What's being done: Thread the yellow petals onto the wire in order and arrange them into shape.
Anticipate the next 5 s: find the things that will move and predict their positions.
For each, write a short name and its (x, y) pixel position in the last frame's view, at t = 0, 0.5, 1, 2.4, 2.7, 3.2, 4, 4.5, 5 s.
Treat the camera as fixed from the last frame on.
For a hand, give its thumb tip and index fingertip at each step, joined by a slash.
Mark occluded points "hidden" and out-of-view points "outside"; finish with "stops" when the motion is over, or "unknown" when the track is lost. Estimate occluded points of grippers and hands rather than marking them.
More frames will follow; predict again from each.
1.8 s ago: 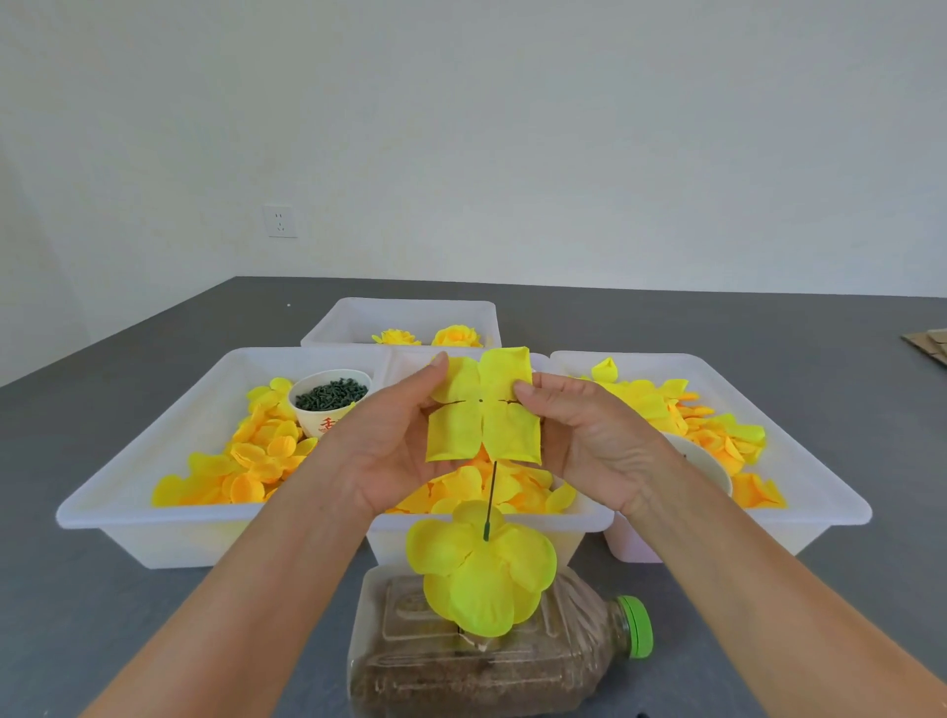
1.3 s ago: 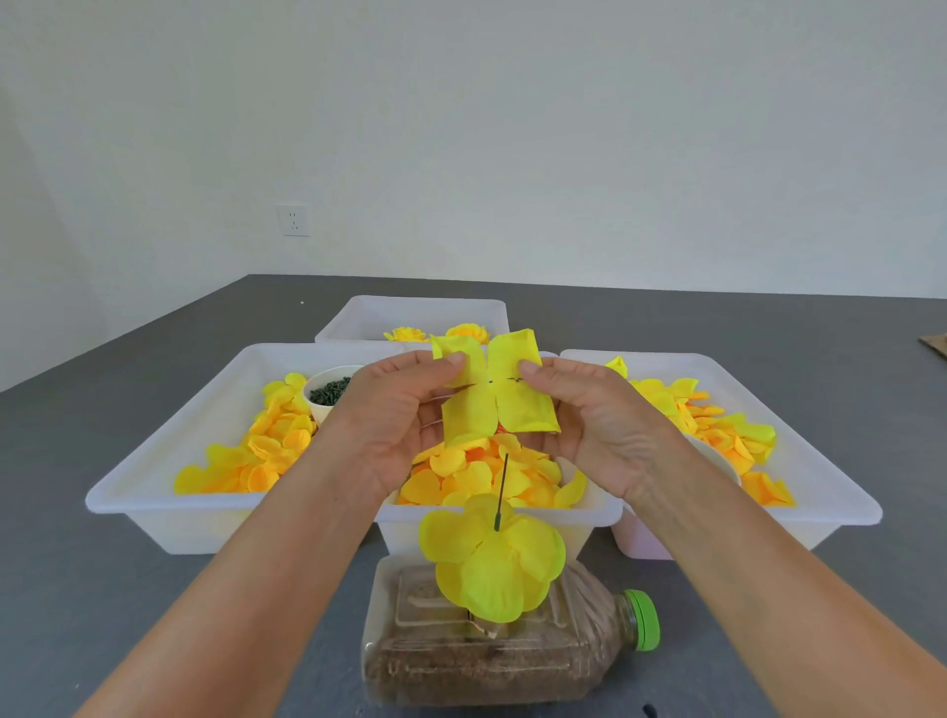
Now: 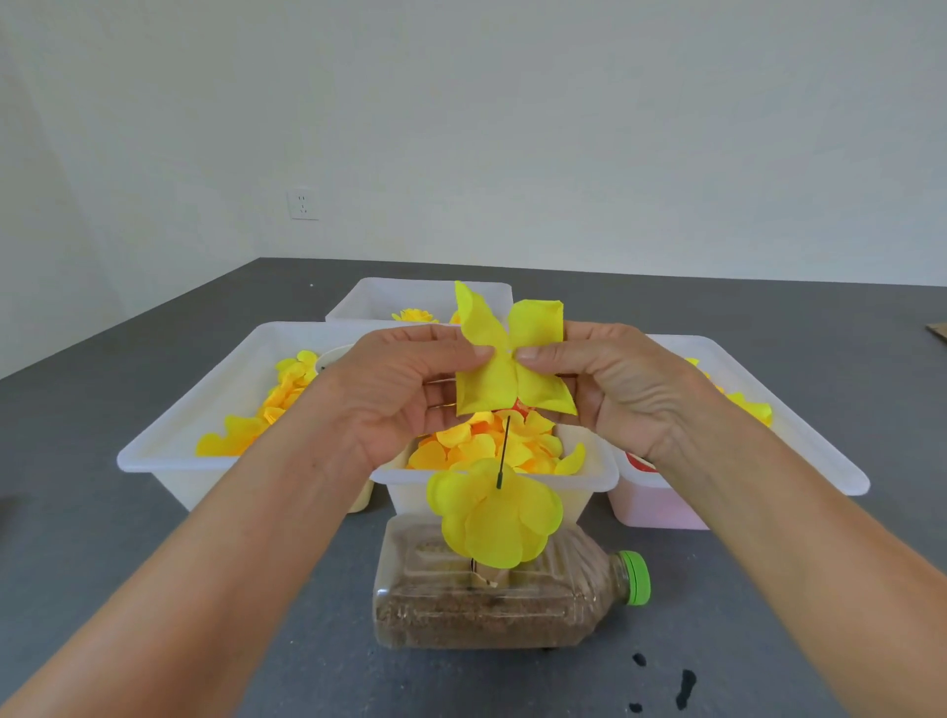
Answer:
yellow four-lobed petal piece: (511, 355) (510, 395) (507, 403) (502, 414) (505, 417) (509, 425) (500, 443) (500, 461) (499, 470)
left hand: (493, 358)/(498, 345) (506, 398)/(513, 377) (497, 403)/(500, 380) (502, 415)/(497, 398) (501, 422)/(502, 401) (504, 434)/(513, 414) (496, 441)/(502, 426) (491, 459)/(499, 437) (490, 467)/(495, 445)
right hand: (519, 369)/(491, 349) (506, 405)/(493, 387) (510, 409)/(495, 392) (499, 418)/(491, 398) (501, 415)/(493, 395) (513, 425)/(480, 398) (501, 440)/(477, 420) (498, 463)/(478, 441) (499, 475)/(486, 443)

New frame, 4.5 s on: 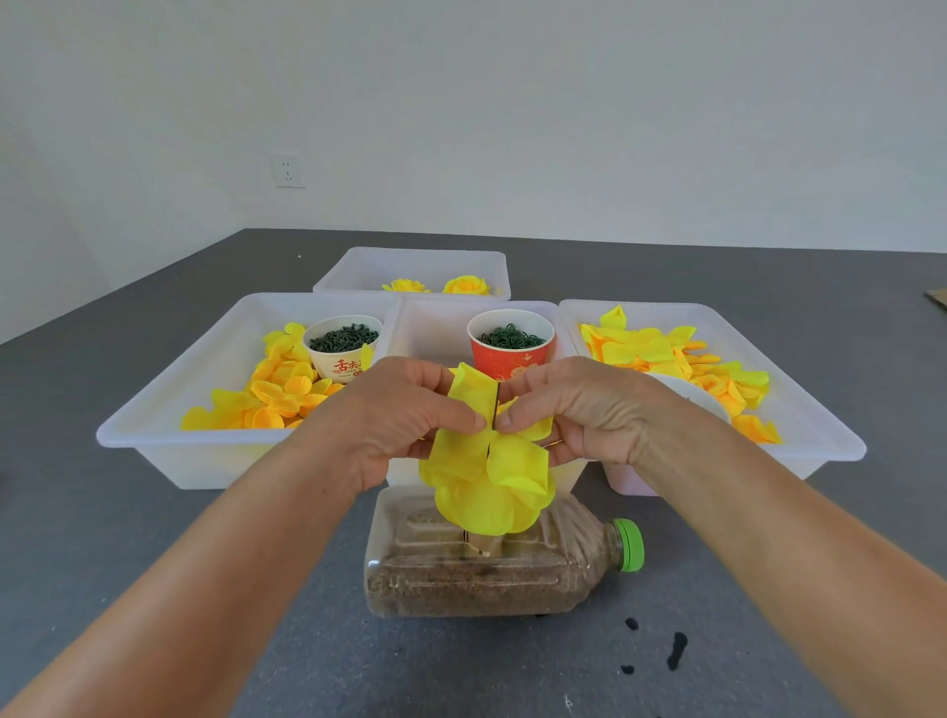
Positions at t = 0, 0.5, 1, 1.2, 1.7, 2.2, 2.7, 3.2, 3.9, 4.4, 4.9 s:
yellow four-lobed petal piece: (493, 431) (492, 440) (492, 442) (491, 443) (491, 449) (489, 460) (488, 464) (488, 467) (488, 475) (488, 471) (488, 463)
left hand: (482, 429)/(491, 406) (482, 437)/(488, 415) (482, 442)/(482, 420) (481, 440)/(486, 420) (476, 448)/(482, 419) (479, 462)/(481, 425) (476, 466)/(474, 436) (493, 468)/(490, 444) (487, 468)/(490, 458) (487, 464)/(491, 455) (481, 456)/(508, 432)
right hand: (490, 433)/(470, 411) (491, 445)/(478, 413) (491, 446)/(478, 413) (493, 445)/(477, 412) (498, 450)/(482, 417) (496, 462)/(481, 425) (498, 467)/(482, 432) (491, 463)/(486, 437) (483, 470)/(481, 455) (485, 467)/(486, 452) (569, 364)/(568, 362)

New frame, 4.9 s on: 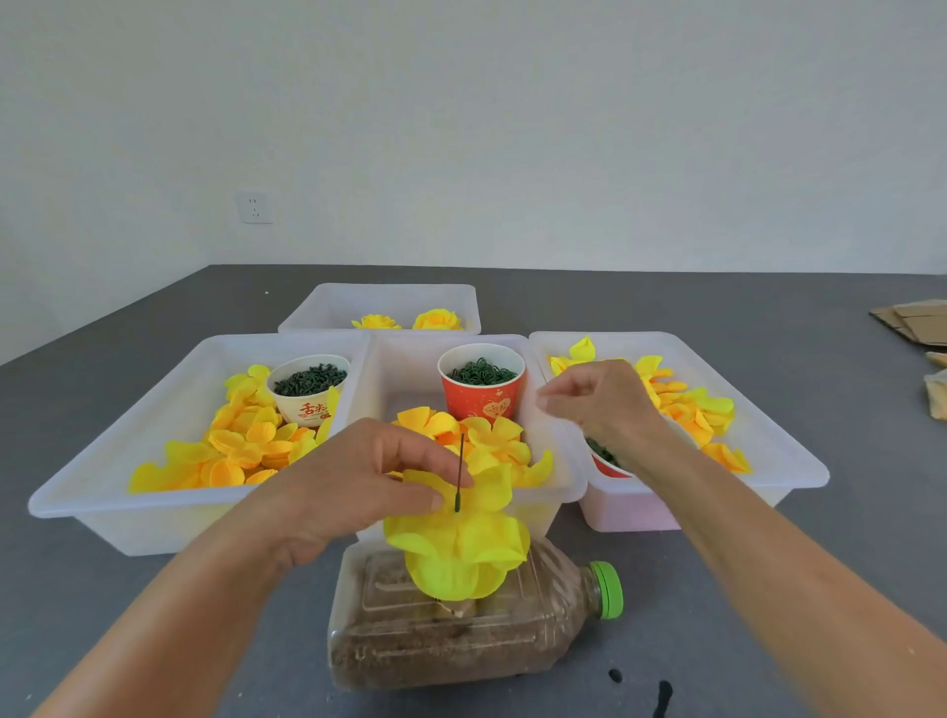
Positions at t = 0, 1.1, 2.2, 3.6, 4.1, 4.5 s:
yellow four-lobed petal piece: hidden (544, 358) (453, 341) (459, 409) (459, 429) (465, 439)
left hand: (449, 509)/(476, 483) (446, 404)/(456, 400) (442, 343)/(444, 331) (451, 413)/(454, 389) (458, 441)/(460, 419) (458, 453)/(469, 422)
right hand: (538, 403)/(537, 402) (553, 354)/(550, 355) (460, 333)/(452, 329) (451, 412)/(448, 395) (450, 431)/(444, 417) (456, 438)/(447, 421)

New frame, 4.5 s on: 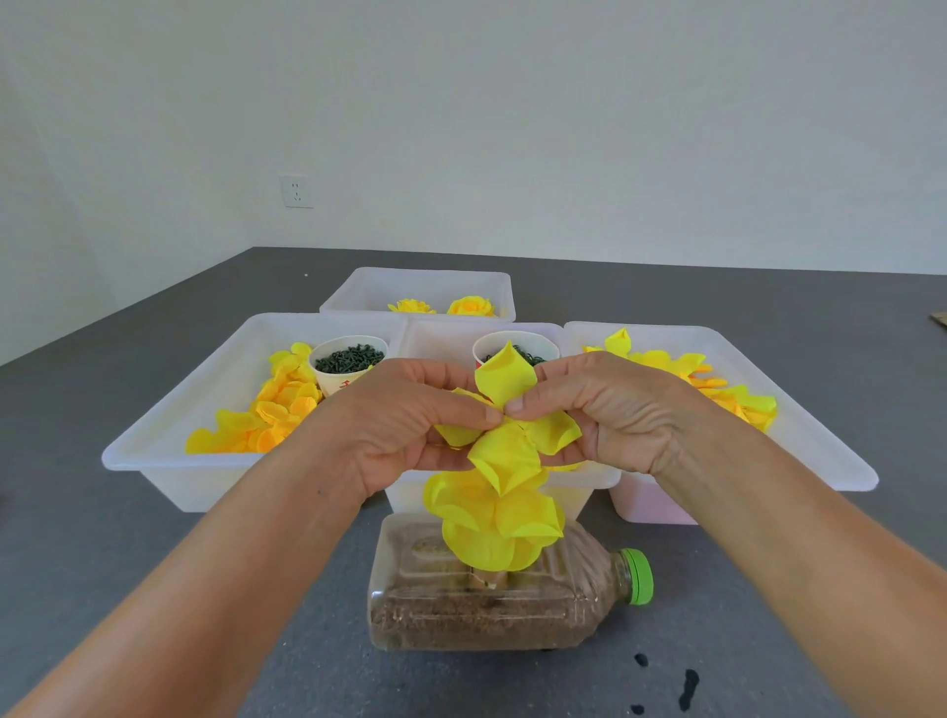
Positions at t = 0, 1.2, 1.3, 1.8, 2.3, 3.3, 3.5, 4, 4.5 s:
yellow four-lobed petal piece: (506, 417) (499, 457) (499, 462) (499, 469) (497, 472) (497, 480) (497, 486) stops
left hand: (501, 430)/(510, 402) (490, 468)/(493, 433) (491, 472)/(494, 439) (490, 474)/(492, 441) (485, 478)/(493, 445) (485, 483)/(490, 448) (483, 492)/(484, 453) (494, 495)/(502, 466) (495, 490)/(493, 474)
right hand: (497, 416)/(489, 399) (496, 464)/(482, 443) (498, 467)/(487, 450) (497, 475)/(486, 455) (498, 478)/(490, 456) (500, 487)/(486, 462) (497, 496)/(489, 467) (477, 503)/(484, 486) (487, 501)/(493, 482)

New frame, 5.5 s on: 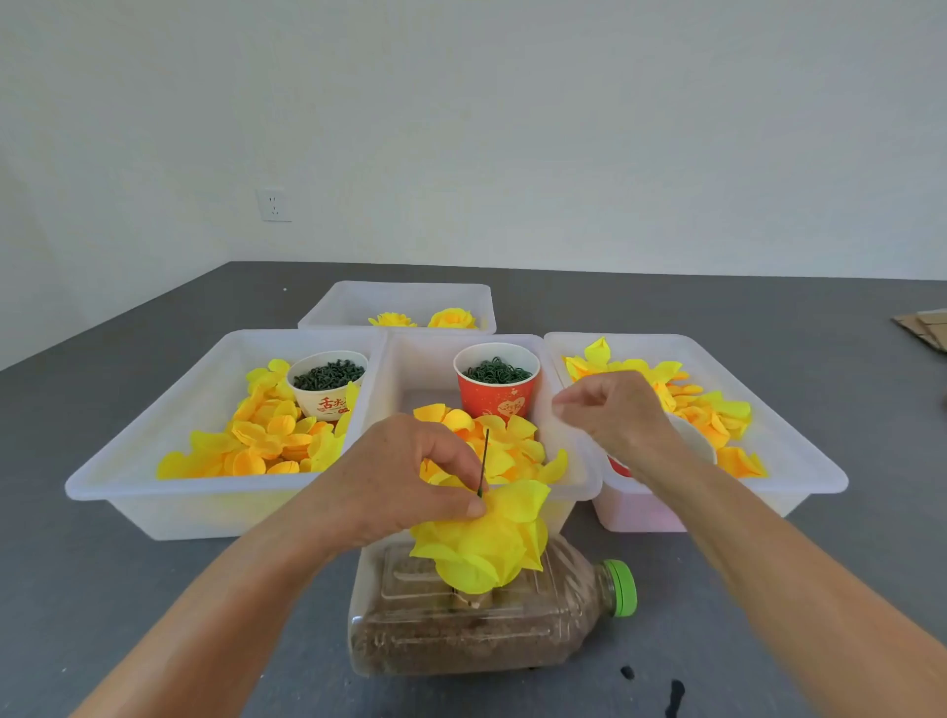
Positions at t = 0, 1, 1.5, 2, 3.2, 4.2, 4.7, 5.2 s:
yellow four-lobed petal piece: hidden (601, 338) (598, 365) (593, 402) (593, 402) hidden hidden hidden
yellow four-lobed petal piece: hidden hidden hidden hidden (635, 335) (489, 353) (491, 374) (482, 396)
left hand: (489, 509)/(492, 492) (473, 487)/(501, 449) (484, 484)/(507, 452) (491, 491)/(511, 454) (492, 430)/(498, 428) (451, 359)/(463, 342) (416, 370)/(440, 331) (470, 401)/(472, 371)
right hand: (554, 409)/(550, 409) (616, 359)/(612, 344) (616, 399)/(596, 370) (627, 361)/(643, 353) (640, 323)/(655, 341) (521, 312)/(490, 357) (489, 384)/(477, 357) (484, 398)/(471, 368)

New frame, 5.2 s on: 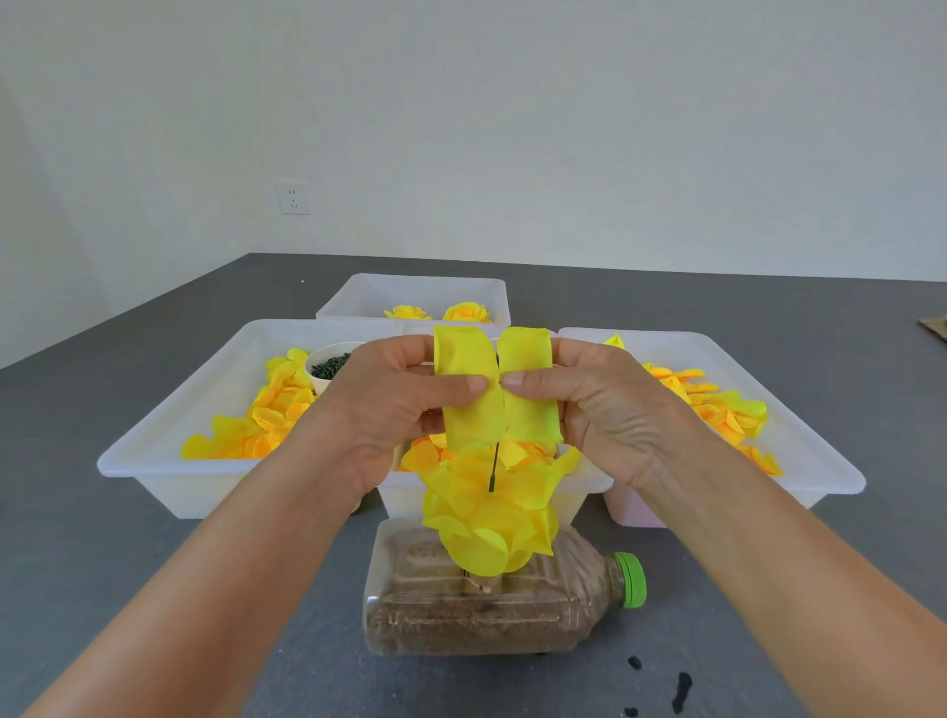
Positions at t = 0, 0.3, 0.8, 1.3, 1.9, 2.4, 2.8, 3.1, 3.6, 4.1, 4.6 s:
yellow four-lobed petal piece: (497, 386) (498, 391) (499, 416) (498, 424) (499, 419) (499, 420) (498, 424) (499, 426) (495, 422) (496, 432) (494, 439)
left hand: (485, 390)/(488, 362) (485, 387)/(499, 370) (490, 417)/(499, 397) (501, 430)/(504, 407) (493, 418)/(498, 405) (496, 421)/(490, 410) (503, 419)/(494, 414) (494, 418)/(488, 417) (489, 423)/(484, 421) (489, 423)/(491, 415) (488, 437)/(486, 434)
right hand: (500, 388)/(486, 359) (513, 392)/(479, 372) (497, 425)/(488, 408) (493, 432)/(491, 414) (498, 423)/(486, 405) (497, 422)/(472, 398) (487, 413)/(471, 394) (502, 428)/(474, 400) (493, 426)/(477, 404) (494, 434)/(470, 407) (494, 439)/(465, 414)

